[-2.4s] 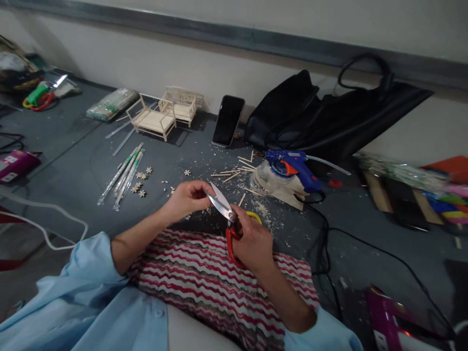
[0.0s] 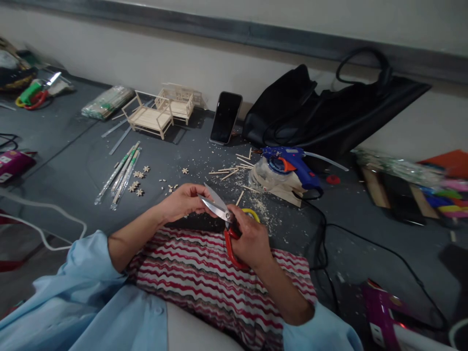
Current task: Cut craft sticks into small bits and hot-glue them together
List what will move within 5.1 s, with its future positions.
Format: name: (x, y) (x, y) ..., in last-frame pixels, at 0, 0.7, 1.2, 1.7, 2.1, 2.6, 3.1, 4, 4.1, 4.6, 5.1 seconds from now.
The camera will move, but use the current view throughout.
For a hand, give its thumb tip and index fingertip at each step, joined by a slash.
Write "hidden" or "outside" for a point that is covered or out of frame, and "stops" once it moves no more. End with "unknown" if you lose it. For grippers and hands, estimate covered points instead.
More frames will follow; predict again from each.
scissors with red and yellow handles: (228, 217) (238, 213) (231, 214) (229, 215) (235, 213) (240, 210) (237, 207) (239, 206) (239, 207) (240, 211) (233, 213)
left hand: (214, 205)/(212, 204) (215, 196)/(213, 199) (214, 199)/(211, 199) (215, 199)/(212, 201) (216, 197)/(214, 201) (210, 193)/(209, 194) (167, 178)/(169, 182) (209, 200)/(213, 200) (210, 201)/(212, 201) (215, 195)/(214, 196) (214, 193)/(211, 191)
right hand: (231, 226)/(226, 206) (235, 219)/(234, 205) (234, 221)/(230, 204) (232, 221)/(230, 204) (236, 219)/(232, 207) (236, 216)/(235, 204) (234, 216)/(234, 204) (236, 216)/(237, 201) (236, 216)/(236, 201) (236, 217)/(235, 201) (234, 221)/(231, 203)

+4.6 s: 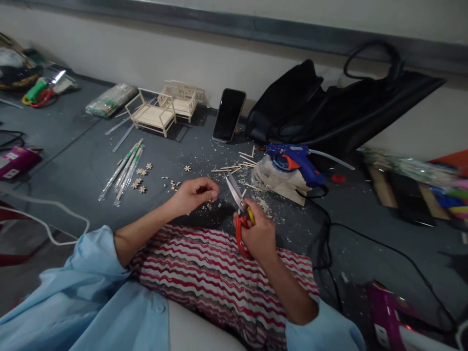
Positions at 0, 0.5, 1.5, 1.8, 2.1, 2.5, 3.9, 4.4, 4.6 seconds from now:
scissors with red and yellow handles: (242, 209) (235, 211) (232, 210) (231, 212) (234, 213) (241, 209) (232, 212) (232, 213) (242, 211)
left hand: (218, 193)/(217, 194) (216, 191)/(213, 188) (221, 199)/(212, 185) (221, 201)/(213, 184) (220, 197)/(211, 183) (217, 189)/(212, 180) (221, 205)/(216, 186) (219, 200)/(217, 186) (217, 195)/(216, 183)
right hand: (239, 215)/(238, 199) (236, 219)/(234, 201) (227, 217)/(233, 193) (232, 223)/(230, 199) (237, 223)/(231, 206) (242, 217)/(238, 200) (233, 220)/(232, 198) (237, 222)/(231, 208) (242, 219)/(237, 204)

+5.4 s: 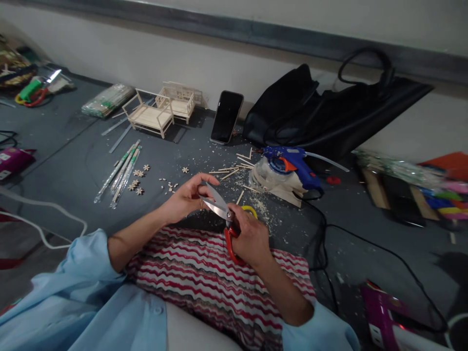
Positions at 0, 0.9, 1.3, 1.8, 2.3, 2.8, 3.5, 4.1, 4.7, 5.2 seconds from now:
scissors with red and yellow handles: (230, 215) (227, 218) (242, 209) (237, 206) (237, 207) (236, 206) (239, 212) (232, 213) stops
left hand: (214, 202)/(216, 184) (214, 202)/(215, 184) (186, 177)/(191, 177) (166, 178)/(169, 182) (207, 207)/(206, 207) (199, 203)/(205, 205) (213, 196)/(210, 197) (213, 195)/(209, 187) (218, 199)/(206, 185) (217, 195)/(205, 183)
right hand: (230, 226)/(225, 205) (231, 228)/(224, 213) (242, 218)/(239, 203) (238, 219)/(233, 203) (238, 219)/(233, 203) (238, 218)/(233, 203) (236, 220)/(234, 203) (232, 223)/(229, 204) (232, 225)/(230, 206) (236, 223)/(231, 211)

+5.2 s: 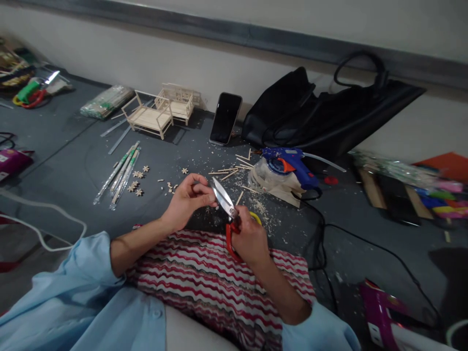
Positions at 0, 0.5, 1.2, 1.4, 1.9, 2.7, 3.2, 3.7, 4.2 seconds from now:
scissors with red and yellow handles: (233, 214) (229, 214) (229, 214) (229, 215) (234, 213) (247, 207) (241, 206) (238, 208) (238, 209)
left hand: (217, 195)/(205, 184) (212, 192)/(206, 183) (214, 194)/(208, 184) (215, 196)/(208, 185) (213, 193)/(209, 183) (180, 175)/(184, 173) (166, 183)/(172, 185) (200, 197)/(206, 201) (201, 199)/(206, 200)
right hand: (236, 224)/(231, 212) (229, 228)/(226, 208) (231, 223)/(228, 204) (231, 224)/(228, 206) (234, 220)/(231, 206) (236, 210)/(240, 204) (233, 214)/(236, 202) stops

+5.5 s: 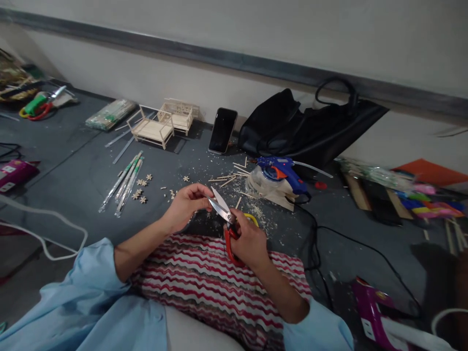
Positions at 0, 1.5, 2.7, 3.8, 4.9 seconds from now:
left hand: (215, 202)/(211, 195) (217, 204)/(210, 195) (208, 196)/(204, 184) (196, 197)/(198, 202) (211, 193)/(208, 192)

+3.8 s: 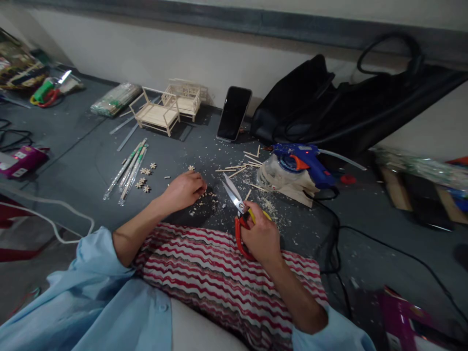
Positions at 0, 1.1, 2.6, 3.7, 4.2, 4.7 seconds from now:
scissors with red and yellow handles: (242, 208) (241, 212) (239, 213) (239, 212) (238, 213) (236, 216)
left hand: (202, 189)/(204, 193) (217, 185)/(214, 183) (222, 196)/(212, 178) (219, 189)/(213, 179) (220, 193)/(214, 180) (220, 195)/(214, 181)
right hand: (239, 219)/(239, 204) (239, 221)/(237, 205) (238, 224)/(237, 204) (240, 220)/(237, 207) (239, 220)/(238, 206) (240, 227)/(236, 219)

